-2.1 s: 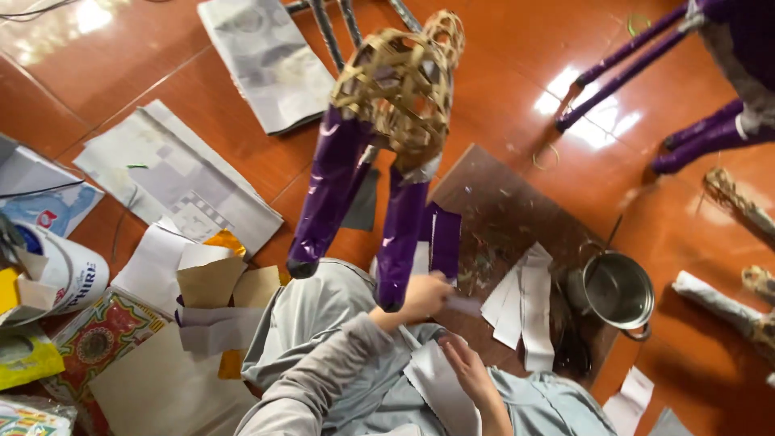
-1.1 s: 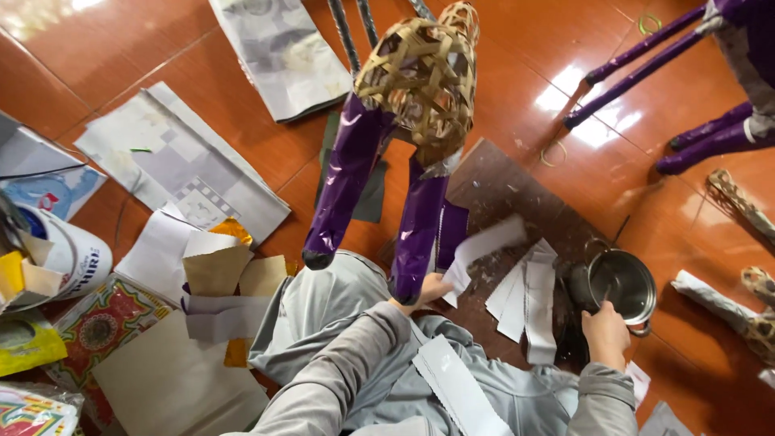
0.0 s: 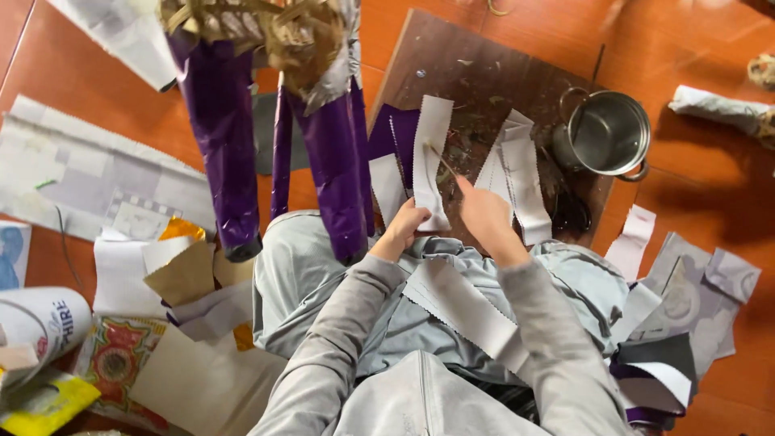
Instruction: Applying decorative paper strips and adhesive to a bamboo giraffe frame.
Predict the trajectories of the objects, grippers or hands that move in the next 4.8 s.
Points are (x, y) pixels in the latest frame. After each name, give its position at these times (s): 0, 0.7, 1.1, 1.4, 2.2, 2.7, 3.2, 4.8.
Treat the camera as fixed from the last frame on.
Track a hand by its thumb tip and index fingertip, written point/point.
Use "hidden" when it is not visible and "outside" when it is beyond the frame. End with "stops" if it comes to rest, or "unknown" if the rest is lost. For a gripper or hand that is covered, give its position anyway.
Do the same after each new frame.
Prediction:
purple paper strip with white back: (430, 160) (434, 159) (432, 155) (432, 157) (437, 195) (441, 168) (448, 176) (450, 199)
thin glue stick applicator: (443, 163) (453, 226) (450, 258) (483, 247) (459, 174) (385, 137) (395, 147) hidden
left hand: (430, 211)/(434, 198) (430, 197)/(440, 204) (426, 189)/(442, 191) (424, 189)/(439, 192) (429, 225)/(445, 228) (432, 228)/(447, 228) (445, 228)/(458, 231) (447, 227)/(449, 231)
right hand: (471, 197)/(462, 174) (479, 267)/(475, 251) (476, 303)/(471, 284) (511, 302)/(504, 278) (470, 202)/(466, 181) (410, 171)/(406, 158) (415, 175)/(411, 162) (631, 276)/(599, 257)

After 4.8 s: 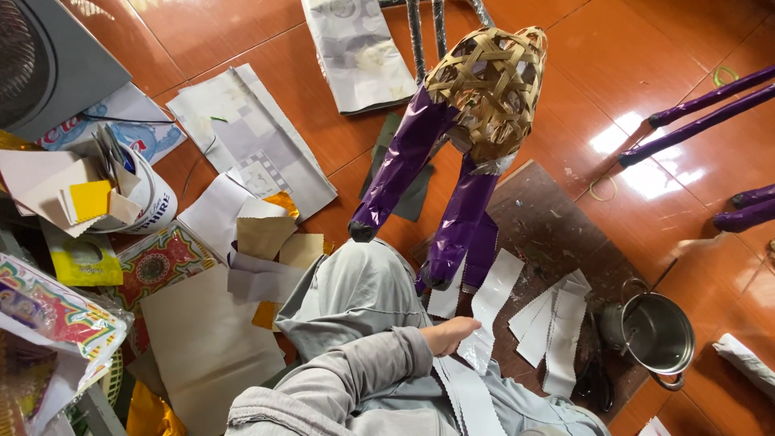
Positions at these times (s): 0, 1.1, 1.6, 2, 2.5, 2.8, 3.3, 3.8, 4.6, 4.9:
purple paper strip with white back: (490, 303) (512, 286) (507, 248) (515, 213) (516, 190) (491, 176) (473, 165) (501, 163) (517, 160) (509, 165)
bamboo giraffe frame with purple legs: (478, 111) (478, 111) (478, 111) (478, 111) (478, 111) (478, 111) (478, 111) (478, 111) (478, 111) (504, 114)
left hand: (477, 323)/(472, 330) (490, 277)/(500, 271) (481, 241)/(493, 231) (425, 195)/(434, 187) (466, 169)/(473, 168) (478, 187)/(483, 199) (459, 169)/(484, 164) (482, 169)/(482, 162) (511, 198)/(519, 145) (494, 234)/(460, 172)
right hand: (646, 424)/(622, 397) (458, 304)/(469, 274) (514, 272)/(513, 261) (562, 235)/(554, 219) (528, 195)/(520, 196) (500, 188)/(502, 194) (487, 179)/(504, 157) (519, 182)/(523, 157) (536, 167)/(526, 174) (538, 167)/(527, 175)

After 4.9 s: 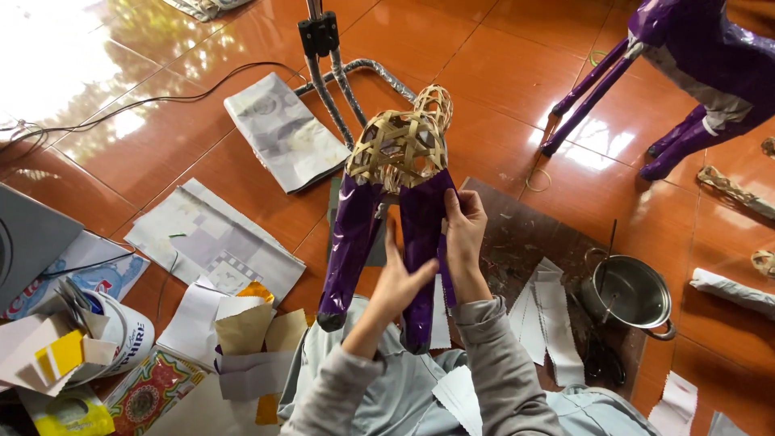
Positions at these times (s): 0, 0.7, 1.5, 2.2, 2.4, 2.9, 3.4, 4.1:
purple paper strip with white back: (426, 197) (431, 202) (438, 202) (456, 196) (464, 196) (468, 195) (465, 190) (460, 201)
purple paper strip with white back: (460, 397) (460, 397) (460, 397) (460, 397) (460, 397) (460, 397) (460, 397) (507, 400)
bamboo giraffe frame with purple legs: (397, 161) (397, 170) (410, 166) (427, 163) (431, 163) (431, 161) (423, 158) (405, 170)
left hand: (435, 263)/(387, 218) (439, 294)/(414, 245) (439, 295)/(413, 247) (434, 294)/(411, 246) (435, 292)/(412, 246) (437, 291)/(412, 246) (429, 287)/(405, 239) (455, 349)/(462, 340)
right hand: (450, 191)/(445, 201) (464, 194)/(432, 195) (471, 194)/(478, 172) (459, 199)/(454, 198) (459, 197)/(463, 196) (459, 209)/(463, 201) (467, 237)/(477, 207) (463, 392)/(470, 365)

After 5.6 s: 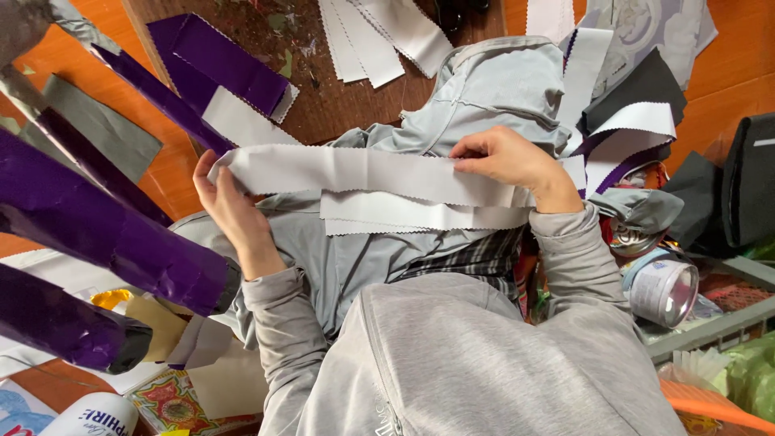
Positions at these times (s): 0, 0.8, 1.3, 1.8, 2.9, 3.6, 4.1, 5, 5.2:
purple paper strip with white back: (369, 172) (388, 209) (377, 202) (325, 206) (302, 87) (289, 97) (279, 83) (267, 69) (282, 67)
thin glue stick applicator: outside outside outside outside outside (302, 69) (311, 141) (283, 47) (251, 8)
left hand: (227, 167)/(207, 152) (381, 187)/(383, 178) (378, 192)/(372, 188) (349, 163)/(357, 163) (325, 131)/(313, 120) (328, 145)/(317, 127) (330, 144)/(338, 137) (307, 125)/(318, 116) (312, 124)/(322, 115)
right hand: (459, 172)/(450, 158) (382, 178)/(390, 181) (391, 161)/(401, 162) (350, 127)/(344, 120) outside (349, 84)/(336, 74) (371, 156)/(352, 140) (360, 75)/(333, 55) (311, 42)/(288, 23)

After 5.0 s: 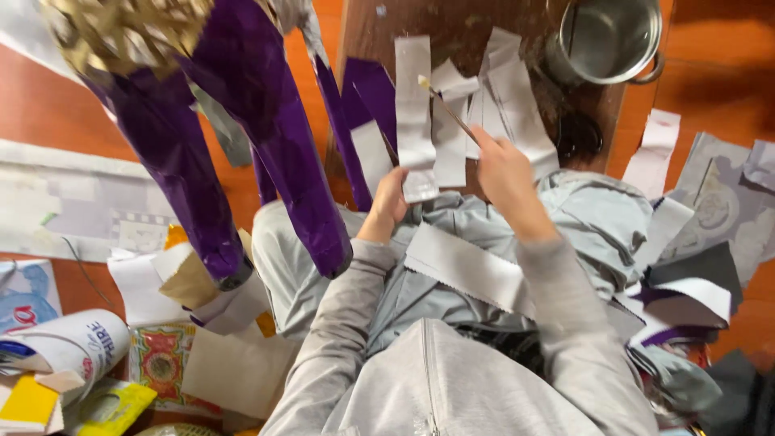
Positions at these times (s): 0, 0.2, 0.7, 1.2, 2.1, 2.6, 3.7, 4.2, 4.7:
purple paper strip with white back: (414, 116) (422, 120) (420, 122) (422, 122) (375, 163) (297, 48) (187, 75) (171, 52) (252, 45)
thin glue stick applicator: (448, 110) (431, 72) (450, 81) hidden hidden hidden (564, 136) stops
left hand: (406, 169)/(417, 165) (410, 169)/(421, 166) (413, 169)/(425, 166) (424, 170)/(428, 165) (274, 189)/(297, 163) (212, 127)/(246, 119) (180, 99)/(90, 80) (199, 85)/(209, 73) (242, 107)/(182, 50)
right hand: (486, 155)/(474, 131) (452, 112)/(442, 92) (469, 117)/(459, 100) (540, 83)/(547, 67) (415, 189)/(400, 175) (298, 94)/(279, 89) (219, 96)/(217, 89) (175, 104)/(164, 89) (270, 101)/(262, 27)

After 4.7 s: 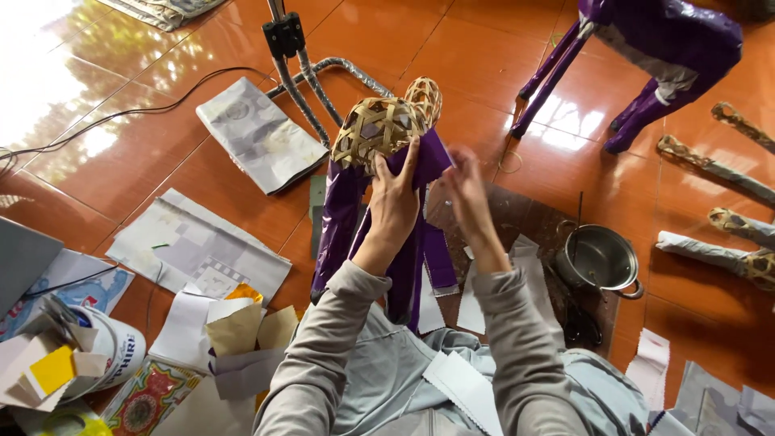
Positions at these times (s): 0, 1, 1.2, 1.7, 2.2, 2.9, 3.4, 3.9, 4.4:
purple paper strip with white back: (425, 157) (427, 174) (428, 173) (431, 176) (430, 180) (428, 176) (424, 170) (418, 177) (418, 177)
bamboo giraffe frame with purple legs: (375, 139) (395, 150) (397, 148) (401, 148) (401, 151) (399, 147) (396, 145) (394, 161) (394, 161)
left hand: (414, 177)/(415, 139) (442, 256)/(423, 221) (443, 256)/(423, 220) (443, 259)/(421, 221) (441, 263)/(417, 220) (439, 262)/(417, 222) (435, 259)/(397, 223) (387, 294)/(406, 287) (454, 314)/(458, 313)
right hand: (452, 166)/(457, 140) (453, 158)/(456, 162) (454, 158)/(458, 153) (455, 162)/(450, 152) (453, 162)/(449, 157) (464, 151)/(448, 159) (418, 166)/(455, 139) (454, 307)/(459, 304) (479, 311)/(483, 309)

